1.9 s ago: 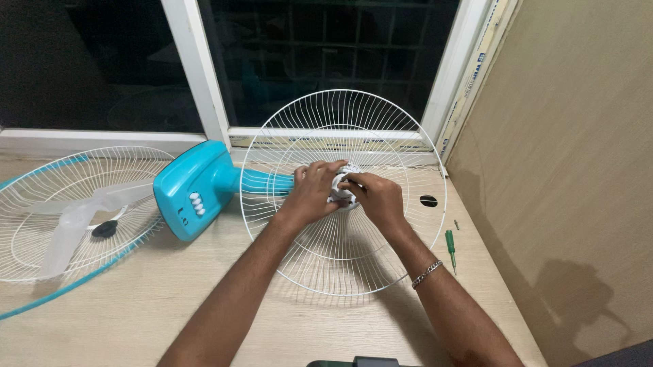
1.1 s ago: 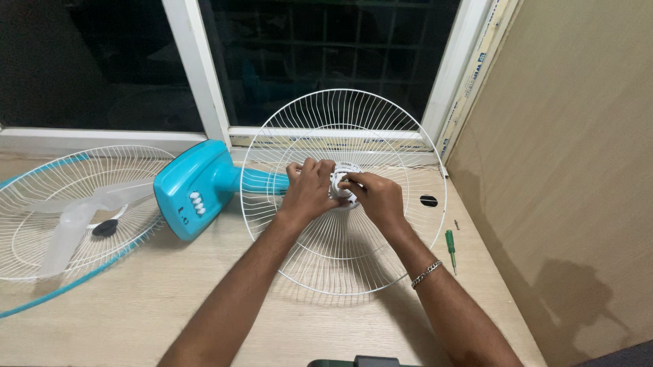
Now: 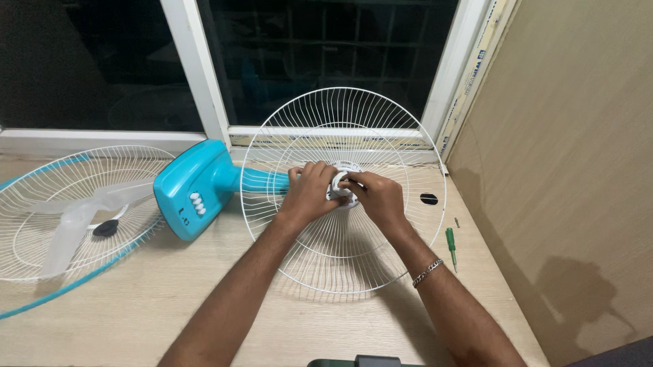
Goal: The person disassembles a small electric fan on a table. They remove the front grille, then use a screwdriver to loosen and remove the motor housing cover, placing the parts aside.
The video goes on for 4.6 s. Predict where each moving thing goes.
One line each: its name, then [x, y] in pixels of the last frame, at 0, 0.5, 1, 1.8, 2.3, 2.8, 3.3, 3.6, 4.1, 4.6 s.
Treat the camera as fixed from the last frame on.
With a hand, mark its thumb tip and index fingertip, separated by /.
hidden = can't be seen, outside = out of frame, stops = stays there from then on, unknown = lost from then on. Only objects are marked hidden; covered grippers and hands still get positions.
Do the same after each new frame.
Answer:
white wire rear grille: [345, 189] [345, 193] [343, 196] [342, 198] [344, 196] [343, 194] [344, 187] [344, 186] [345, 194] [347, 204]
white plastic ring nut: [343, 185] [344, 189] [343, 192] [346, 190] [346, 185] [347, 185] [360, 177] [376, 173] [372, 183] [368, 191]
left hand: [351, 207]/[337, 175] [345, 212]/[351, 164] [353, 214]/[336, 184] [351, 215]/[345, 181] [341, 200]/[345, 164] [344, 192]/[341, 182] [347, 191]/[348, 182] [346, 194]/[344, 185] [348, 203]/[348, 190] [347, 222]/[348, 212]
right hand: [346, 184]/[348, 178] [345, 185]/[346, 178] [345, 196]/[346, 192] [347, 195]/[354, 176] [344, 189]/[353, 175] [345, 188]/[354, 174] [359, 178]/[369, 168] [376, 169]/[378, 162] [370, 181]/[374, 176] [366, 188]/[370, 184]

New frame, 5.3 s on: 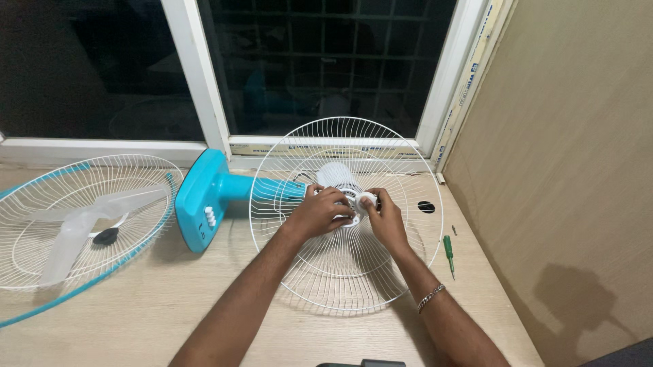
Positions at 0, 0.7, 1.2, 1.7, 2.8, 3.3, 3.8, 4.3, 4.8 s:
white wire rear grille: [347, 208] [345, 206] [344, 204] [348, 208] [349, 158] [243, 86] [61, 116] [59, 196] [68, 204]
white plastic ring nut: [366, 202] [358, 206] [360, 209] [358, 209] [406, 155] [419, 137] [303, 160] [238, 188] [239, 203]
left hand: [350, 227]/[350, 219] [295, 179]/[285, 157] [261, 178]/[261, 174] [270, 188]/[273, 176] [241, 162]/[247, 152] [105, 169]/[122, 148] outside outside [45, 251]/outside
right hand: [364, 199]/[369, 194] [362, 203]/[356, 198] [351, 214]/[351, 206] [349, 210]/[352, 201] [399, 162]/[409, 140] [425, 147]/[428, 135] [296, 178]/[301, 154] [242, 203]/[234, 180] [240, 215]/[234, 201]

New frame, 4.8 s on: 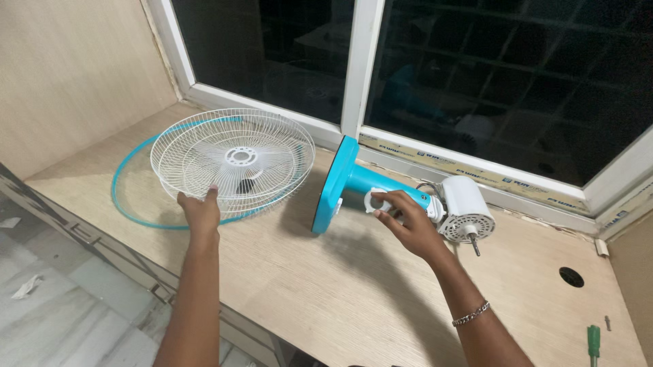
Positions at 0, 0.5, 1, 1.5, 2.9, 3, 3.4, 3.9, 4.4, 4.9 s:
white wire rear grille: [241, 156] [243, 158] [232, 144] [217, 138] stops
white plastic ring nut: [377, 202] [386, 208] [376, 220] [377, 226] [352, 239] [348, 240] [335, 231] [351, 204] [417, 226] [480, 250]
black blade cap: [246, 186] [246, 186] [246, 186] [246, 186] hidden hidden hidden [262, 182] [386, 193] [472, 220]
left hand: [215, 187]/[181, 185] [257, 193]/[244, 171] [221, 185]/[210, 210] [233, 190]/[230, 181] [256, 184]/[263, 178] [253, 185]/[263, 177] [246, 194]/[246, 195] [266, 192]/[259, 177] [388, 212]/[388, 184] [457, 231]/[479, 210]
right hand: [376, 214]/[372, 198] [390, 217]/[382, 203] [379, 230]/[371, 222] [379, 235]/[372, 228] [352, 243]/[345, 227] [349, 243]/[341, 229] [336, 245]/[326, 236] [355, 210]/[353, 192] [415, 202]/[412, 206] [472, 233]/[469, 224]

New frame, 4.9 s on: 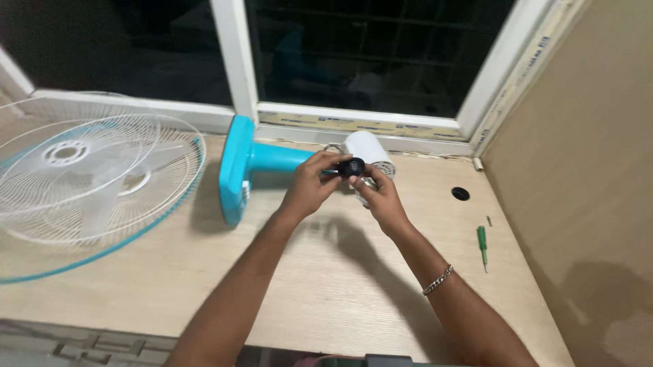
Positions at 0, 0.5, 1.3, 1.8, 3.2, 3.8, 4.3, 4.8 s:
white plastic ring nut: [364, 192] [438, 205] hidden hidden [491, 203] [484, 201] stops
black blade cap: [351, 167] [424, 182] [475, 189] [470, 189] [457, 191] stops
left hand: [338, 180]/[350, 156] [405, 183]/[406, 174] [451, 207]/[453, 202] [445, 213]/[447, 208] [415, 227]/[415, 221] [378, 207]/[376, 210] [315, 177]/[314, 183] [330, 187]/[319, 182]
right hand: [353, 178]/[352, 172] [432, 188]/[429, 185] [479, 195]/[482, 192] [466, 197]/[469, 197] [485, 210]/[483, 203] [484, 210]/[483, 200] [409, 194]/[412, 185] [372, 197]/[372, 190]

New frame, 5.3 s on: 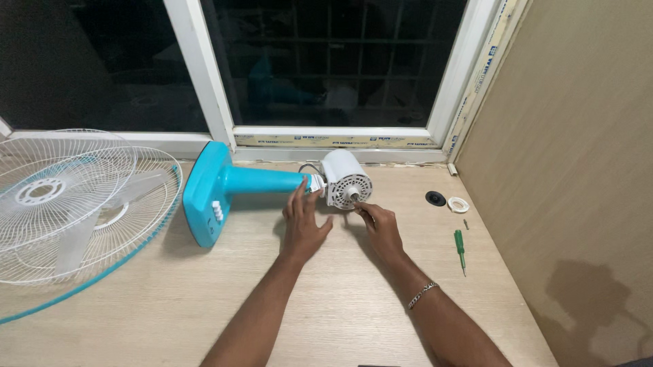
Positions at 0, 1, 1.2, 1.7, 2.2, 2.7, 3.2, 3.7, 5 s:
turquoise fan body with white motor: [263, 181] [266, 193] [264, 194] [258, 195] stops
green screwdriver: [460, 248] [460, 248] [460, 248] [460, 248] [459, 245] [406, 205] [370, 187] [377, 193] [355, 207]
left hand: [333, 220]/[319, 189] [360, 242]/[351, 189] [363, 240]/[353, 192] [360, 238]/[346, 191] [359, 241]/[346, 195] [360, 241]/[338, 195] [354, 250]/[338, 200] [355, 251]/[338, 201] [353, 246]/[337, 200]
right hand: [359, 214]/[355, 204] [363, 222]/[362, 216] [363, 226]/[365, 216] [447, 219]/[469, 217] [451, 240]/[464, 235] [410, 207]/[406, 199] [367, 190]/[374, 181] [373, 201]/[386, 173] [353, 214]/[351, 204]

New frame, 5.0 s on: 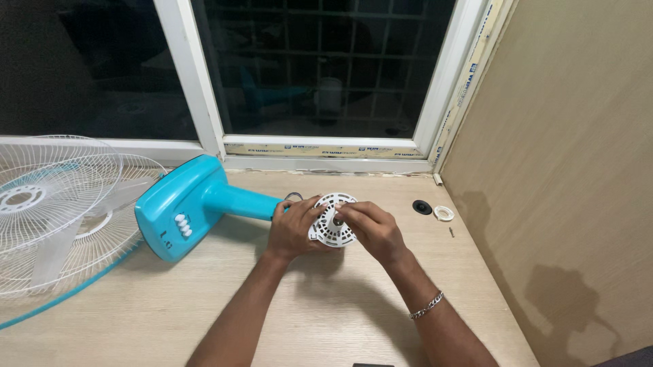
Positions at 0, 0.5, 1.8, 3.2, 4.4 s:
right hand: [340, 220]/[337, 209] [341, 225]/[337, 219] [345, 219]/[345, 210] [339, 229]/[343, 222] [345, 232]/[349, 224]

